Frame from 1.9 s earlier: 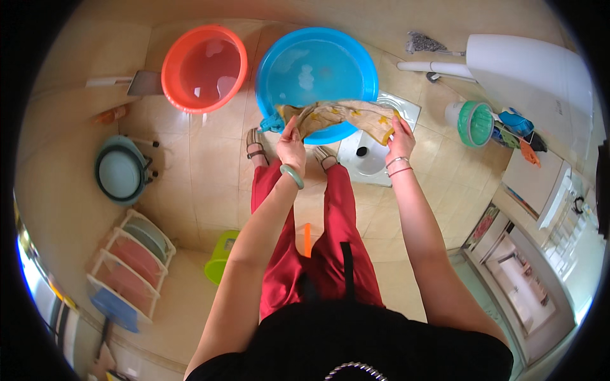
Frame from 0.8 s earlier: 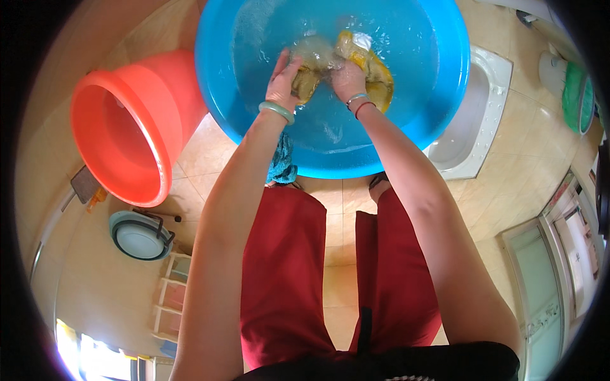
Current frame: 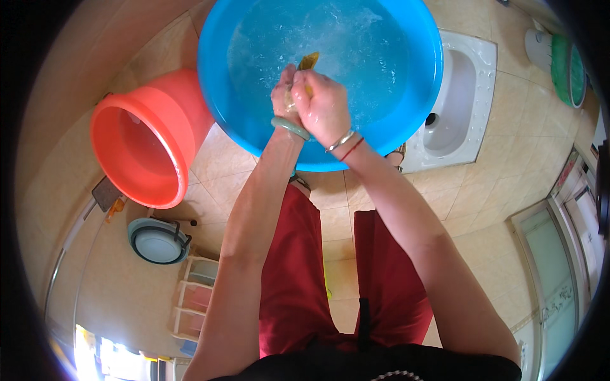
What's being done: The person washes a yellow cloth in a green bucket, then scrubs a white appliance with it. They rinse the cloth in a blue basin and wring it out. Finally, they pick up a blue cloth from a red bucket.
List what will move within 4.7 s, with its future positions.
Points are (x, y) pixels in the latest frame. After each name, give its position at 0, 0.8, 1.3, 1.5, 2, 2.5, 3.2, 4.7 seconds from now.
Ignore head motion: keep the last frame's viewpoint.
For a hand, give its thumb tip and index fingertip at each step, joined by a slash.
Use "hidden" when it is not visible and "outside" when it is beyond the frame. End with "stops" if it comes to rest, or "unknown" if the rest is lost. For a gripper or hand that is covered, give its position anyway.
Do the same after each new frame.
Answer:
yellow patterned cloth: (304, 78) (302, 96) (292, 86) (317, 98) (314, 83) (302, 106) (305, 76) (309, 75)
left hand: (292, 70)/(303, 68) (298, 51)/(318, 55) (269, 69)/(288, 72) (290, 72)/(301, 75) (295, 65)/(295, 66) (295, 69)/(321, 73) (269, 70)/(279, 65) (273, 70)/(269, 64)
right hand: (302, 77)/(305, 78) (286, 128)/(292, 120) (272, 86)/(282, 78) (322, 65)/(326, 70) (331, 72)/(338, 66) (258, 143)/(276, 134) (338, 72)/(344, 76) (343, 86)/(349, 76)

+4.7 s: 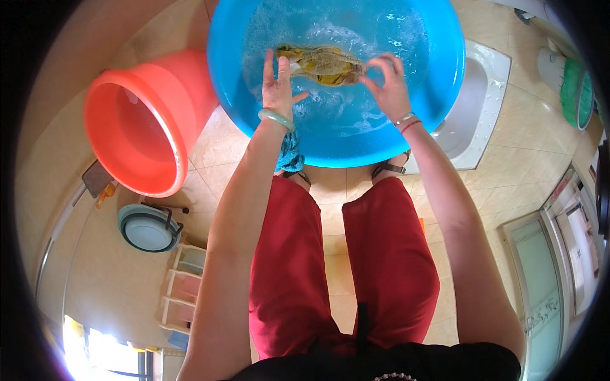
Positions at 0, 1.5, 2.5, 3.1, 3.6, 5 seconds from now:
yellow patterned cloth: (322, 65) (336, 66) (347, 89) (322, 70) (319, 111) (330, 104)
left hand: (286, 57)/(281, 50) (286, 67)/(290, 60) (313, 71)/(330, 69) (293, 62)/(295, 57) (312, 66)/(328, 64) (330, 71)/(338, 75)
right hand: (358, 80)/(365, 71) (367, 66)/(373, 68) (305, 92)/(315, 96) (352, 77)/(360, 75) (296, 170)/(307, 163) (344, 151)/(346, 142)

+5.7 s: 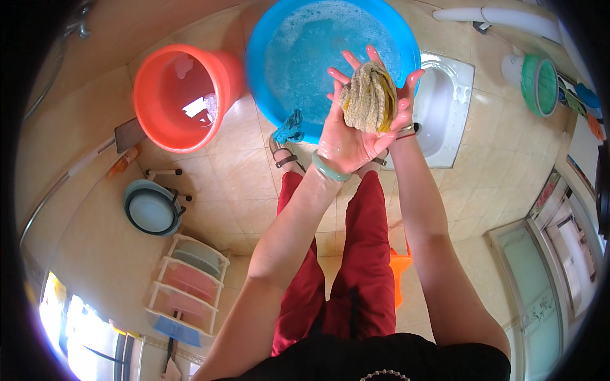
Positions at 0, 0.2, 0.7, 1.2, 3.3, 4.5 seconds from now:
yellow patterned cloth: (369, 97) (368, 92) (383, 113) (371, 101) (297, 123) (304, 190)
blue cloth: (289, 129) (289, 129) (289, 129) (289, 129) hidden (302, 118)
left hand: (335, 81)/(386, 79) (339, 82)/(391, 72) (342, 94)/(402, 82) (391, 107)/(390, 111) (271, 104)/(286, 106) (307, 146)/(298, 123)
right hand: (423, 73)/(366, 48) (416, 71)/(359, 45) (407, 69)/(367, 37) (350, 53)/(325, 47) (312, 125)/(308, 106) (329, 150)/(326, 147)

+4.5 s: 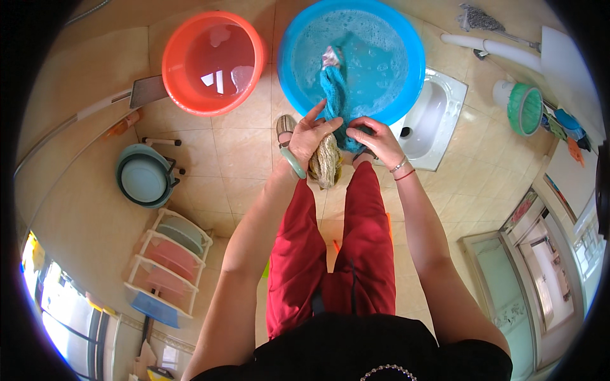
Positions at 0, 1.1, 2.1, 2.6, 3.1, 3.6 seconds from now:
yellow patterned cloth: (325, 160) (282, 178) (222, 145) (227, 149) (241, 147) (362, 149)
blue cloth: (335, 100) (263, 131) (207, 112) (210, 110) (205, 112) (205, 112)
left hand: (337, 122)/(326, 105) (277, 136)/(277, 125) (210, 113)/(205, 114) (215, 119)/(205, 116) (209, 131)/(221, 127) (415, 180)/(414, 192)
right hand: (352, 129)/(347, 128) (271, 137)/(274, 115) (225, 128)/(219, 105) (231, 132)/(220, 114) (243, 127)/(246, 116) (357, 116)/(361, 138)

